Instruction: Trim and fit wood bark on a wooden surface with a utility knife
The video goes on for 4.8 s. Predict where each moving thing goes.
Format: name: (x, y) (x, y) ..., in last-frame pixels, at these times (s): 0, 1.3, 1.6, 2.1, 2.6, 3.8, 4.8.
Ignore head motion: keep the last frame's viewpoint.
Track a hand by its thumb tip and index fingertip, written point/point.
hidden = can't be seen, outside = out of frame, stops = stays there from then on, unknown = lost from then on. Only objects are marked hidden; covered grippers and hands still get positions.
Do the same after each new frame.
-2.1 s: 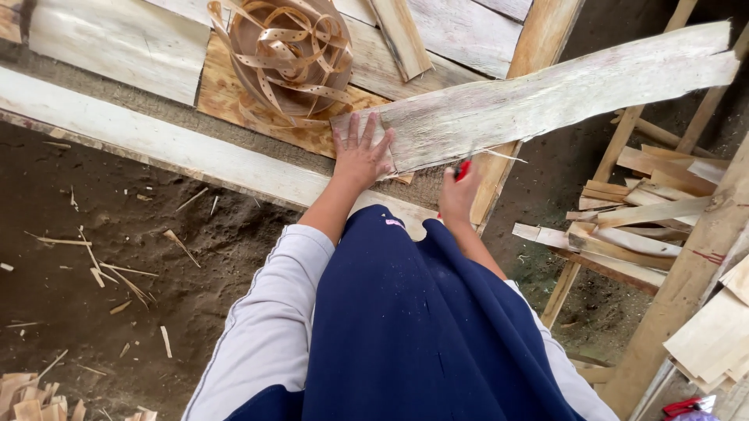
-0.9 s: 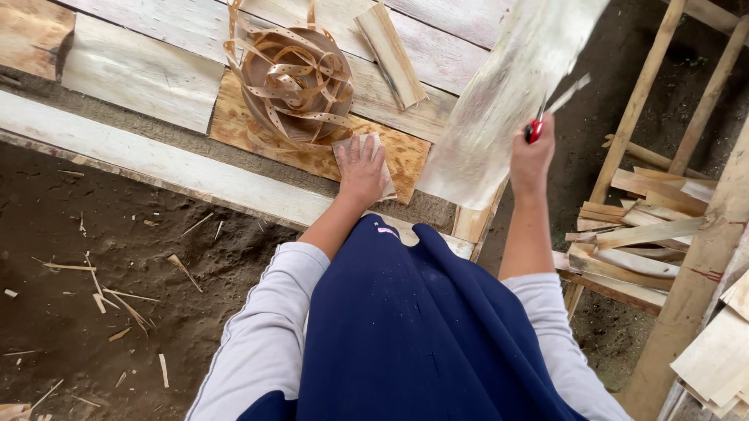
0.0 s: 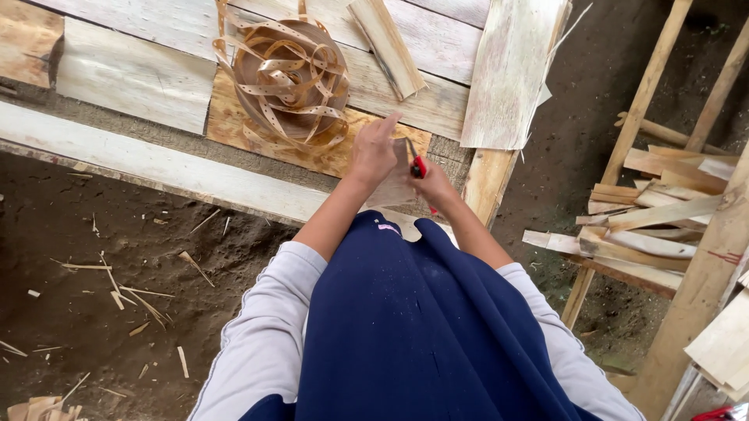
red utility knife: (419, 170) (477, 177) (478, 177) (464, 169) (462, 166) (448, 204) (444, 207)
small pale bark piece: (394, 175) (444, 173) stops
left hand: (388, 143)/(401, 118) (414, 203)/(427, 168) stops
right hand: (403, 182)/(406, 172) (458, 186)/(467, 180) (460, 183)/(469, 178) (455, 174)/(459, 162) (452, 172)/(458, 154) (435, 213)/(443, 199) (439, 212)/(443, 191)

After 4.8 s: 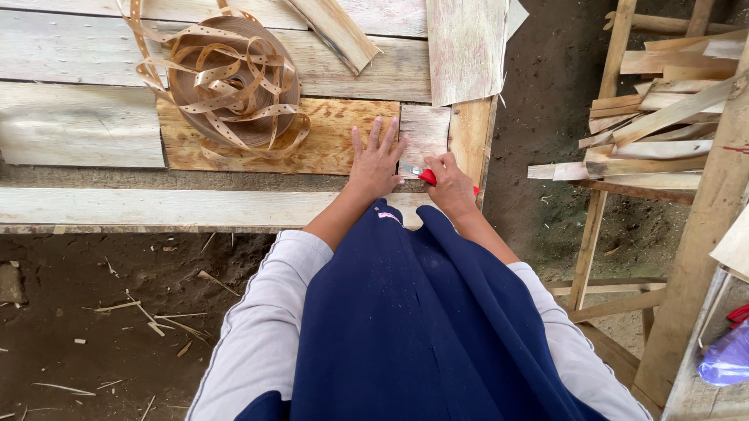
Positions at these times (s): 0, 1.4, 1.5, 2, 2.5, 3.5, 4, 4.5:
red utility knife: (432, 178) (454, 181) (453, 184) (452, 185) (450, 189) (441, 182) (444, 179) (448, 179)
left hand: (400, 180)/(406, 138) (405, 168)/(416, 146) (401, 164)/(415, 147) (405, 169)/(413, 148) (401, 163)/(414, 149) (406, 153)/(417, 145) (401, 159)/(416, 144) (404, 159)/(416, 142)
right hand: (427, 184)/(426, 161) (448, 192)/(456, 183) (448, 195)/(455, 186) (444, 189)/(451, 182) (438, 196)/(445, 185) (431, 188)/(432, 177) (435, 186)/(435, 175) (441, 184)/(442, 177)

